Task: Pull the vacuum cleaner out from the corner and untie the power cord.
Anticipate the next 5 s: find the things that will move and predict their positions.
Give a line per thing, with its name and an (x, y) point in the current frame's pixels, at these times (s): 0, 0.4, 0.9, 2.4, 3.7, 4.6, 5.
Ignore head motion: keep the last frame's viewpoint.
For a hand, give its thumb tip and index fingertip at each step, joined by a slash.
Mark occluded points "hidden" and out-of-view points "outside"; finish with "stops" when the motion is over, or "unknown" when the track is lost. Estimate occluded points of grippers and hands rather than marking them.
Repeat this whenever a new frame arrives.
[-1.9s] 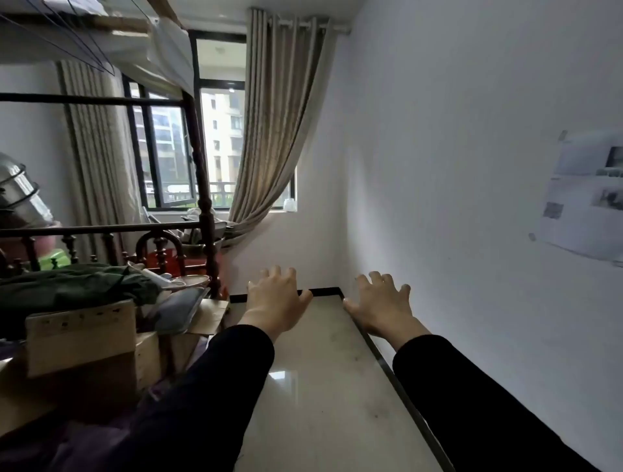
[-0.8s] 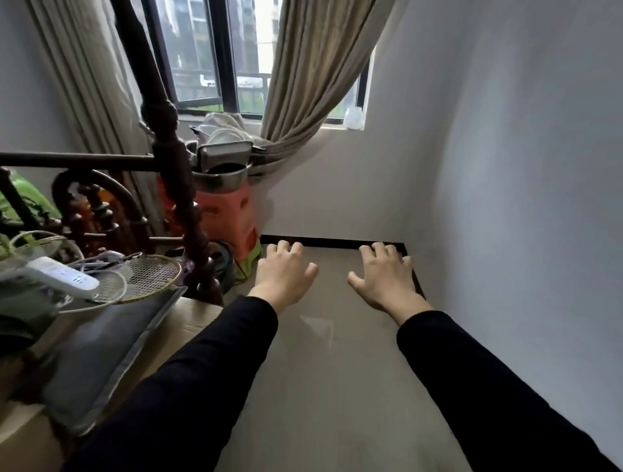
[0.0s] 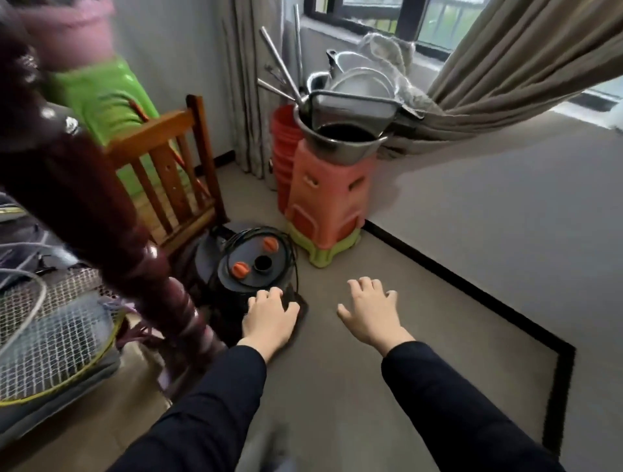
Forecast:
gray canister vacuum cleaner: (245, 272) (245, 272) (245, 272) (313, 294) (379, 343) (367, 322) (363, 314)
black power cord with plug: (258, 236) (258, 236) (258, 236) (258, 236) (415, 347) (380, 335) (371, 321)
left hand: (292, 299)/(280, 292) (254, 261)/(244, 260) (206, 260)/(192, 263) (275, 276)/(265, 272) (386, 361)/(349, 335) (343, 319)/(332, 298) (340, 300)/(337, 283)
right hand: (339, 301)/(350, 284) (290, 256)/(294, 250) (236, 241)/(232, 228) (301, 278)/(298, 279) (371, 317)/(359, 310) (367, 294)/(362, 288) (367, 286)/(364, 280)

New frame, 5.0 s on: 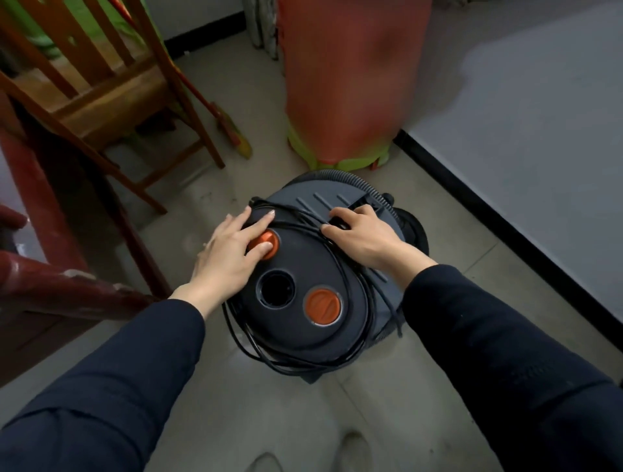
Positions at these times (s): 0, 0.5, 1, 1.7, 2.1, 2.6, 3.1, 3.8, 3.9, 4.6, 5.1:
gray canister vacuum cleaner: (316, 268) (337, 264) (338, 264) (338, 267) (338, 267) (338, 267) (336, 266) (292, 279) (284, 271) (269, 248) (269, 248)
black power cord with plug: (297, 290) (312, 268) (310, 263) (225, 315) outside outside (489, 400) (467, 418) (460, 426) (459, 440) outside
left hand: (269, 238)/(272, 206) (295, 208)/(305, 184) (298, 211)/(309, 184) (225, 259)/(216, 277) (317, 403)/(272, 424) outside (366, 249)/(373, 208) (298, 270)/(334, 255) (290, 260)/(328, 252) (328, 254)/(257, 247) (326, 255)/(261, 244)
right hand: (323, 222)/(330, 210) (354, 220)/(358, 207) (347, 257)/(362, 265) (241, 342)/(257, 342) outside outside (518, 410)/(526, 441) (508, 454)/(502, 455) (498, 463)/(499, 471) (502, 465)/(502, 468) outside

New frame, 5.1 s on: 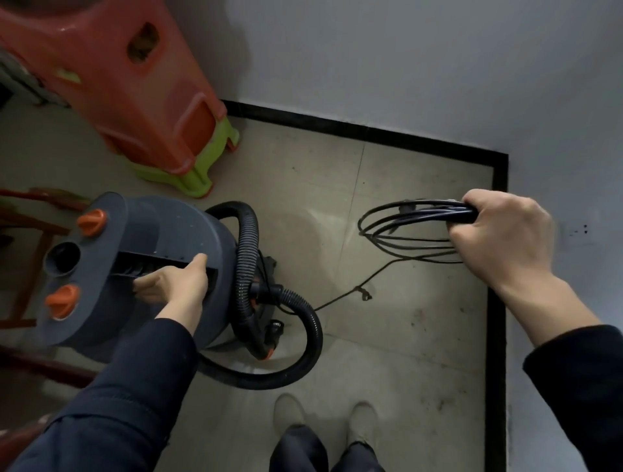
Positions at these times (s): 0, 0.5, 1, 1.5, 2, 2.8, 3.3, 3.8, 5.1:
gray canister vacuum cleaner: (161, 280) (170, 253) (191, 263) (191, 263) (191, 263) (191, 263) (191, 263) (178, 246) (181, 240)
black power cord with plug: (419, 229) (388, 294) (318, 344) (265, 352) (257, 364) (170, 412) (259, 457) (364, 336) (334, 350)
left hand: (199, 253)/(137, 285) (196, 265)/(140, 258) (177, 361)/(170, 353) (244, 359)/(232, 342) (251, 361)/(251, 361) (173, 418)/(178, 401) outside/(225, 428) (194, 301)/(153, 286) (181, 257)/(146, 239)
right hand: (466, 215)/(466, 220) (423, 274)/(426, 282) (331, 340)/(333, 340) (283, 348)/(274, 348) (275, 360)/(262, 356) (266, 382)/(269, 370) (233, 409)/(235, 409) (345, 331)/(350, 334) (327, 344)/(347, 359)

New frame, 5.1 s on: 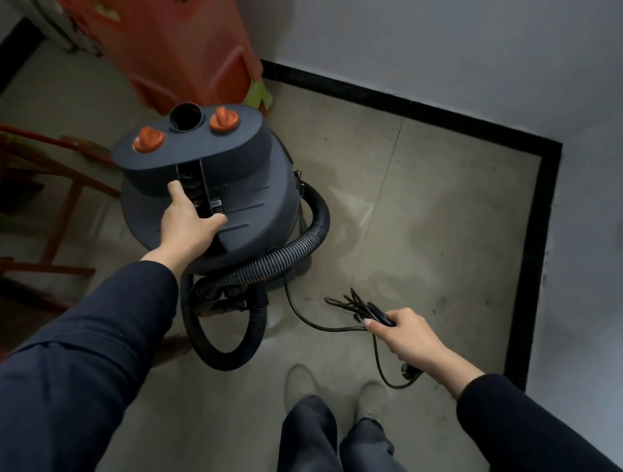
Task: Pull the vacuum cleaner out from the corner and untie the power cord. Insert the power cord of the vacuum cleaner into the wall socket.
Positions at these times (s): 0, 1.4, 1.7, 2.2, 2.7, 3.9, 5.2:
gray canister vacuum cleaner: (214, 200) (232, 190) (240, 188) (230, 182) (224, 176) (223, 198) (223, 198)
black power cord with plug: (373, 326) (402, 291) (416, 286) (374, 303) (349, 283) (334, 318) (348, 335)
left hand: (220, 214)/(186, 191) (236, 201)/(247, 175) (265, 171)/(260, 154) (280, 165)/(273, 131) (287, 163)/(286, 131) (243, 311)/(267, 322) (330, 349)/(330, 350)
right hand: (365, 318)/(386, 336) (412, 263)/(414, 284) (422, 268)/(417, 275) (384, 288)/(379, 294) (348, 265)/(345, 268) (385, 284)/(399, 285) (367, 322)/(375, 300)

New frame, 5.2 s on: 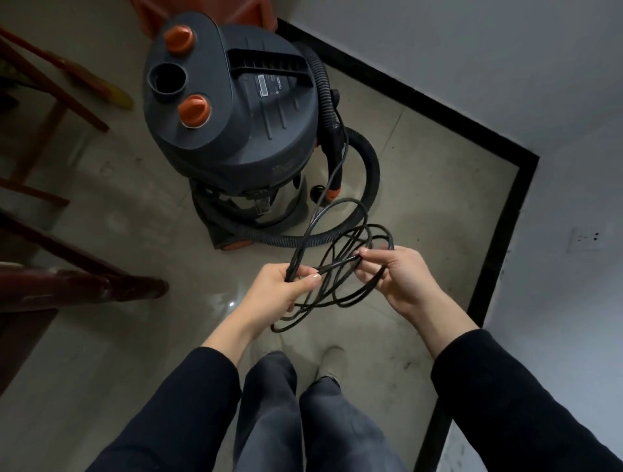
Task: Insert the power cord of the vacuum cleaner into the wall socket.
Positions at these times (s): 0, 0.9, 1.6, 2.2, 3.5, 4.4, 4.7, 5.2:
black power cord with plug: (336, 268) (339, 268) (262, 272) (247, 279) (262, 281) (287, 283) (273, 292) (224, 253)
left hand: (318, 276)/(318, 278) (334, 334)/(333, 288) (224, 278)/(230, 275) (230, 251)/(234, 273) (258, 264)/(234, 280) (277, 293)/(256, 303) (257, 284)/(244, 297) (209, 259)/(203, 259)
right hand: (355, 258)/(363, 243) (363, 232)/(341, 246) (524, 166)/(501, 161) (405, 203)/(383, 218) (313, 269)/(311, 267) (356, 263)/(353, 259) (404, 251)/(403, 240) (444, 250)/(426, 232)

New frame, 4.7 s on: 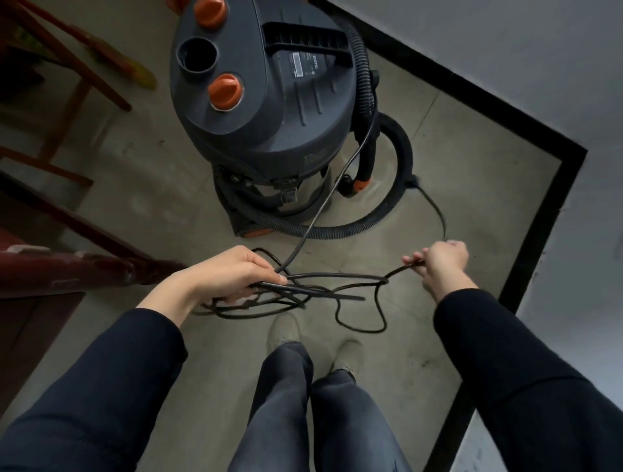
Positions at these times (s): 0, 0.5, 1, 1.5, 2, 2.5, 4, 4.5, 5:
black power cord with plug: (302, 290) (252, 246) (266, 276) (278, 354) (244, 379) (198, 471) outside (600, 233) (605, 228)
left hand: (289, 283)/(274, 295) (236, 252)/(230, 251) (247, 262)/(237, 281) (237, 299)/(221, 328) (190, 407)/(188, 435) outside (600, 236)/(595, 247) (583, 225)/(567, 231) (585, 219)/(573, 224)
right hand: (442, 253)/(441, 241) (490, 255)/(469, 233) (433, 274)/(428, 260) (321, 295)/(331, 314) (290, 248)/(283, 264) (315, 363)/(311, 361) outside outside/(618, 233) outside

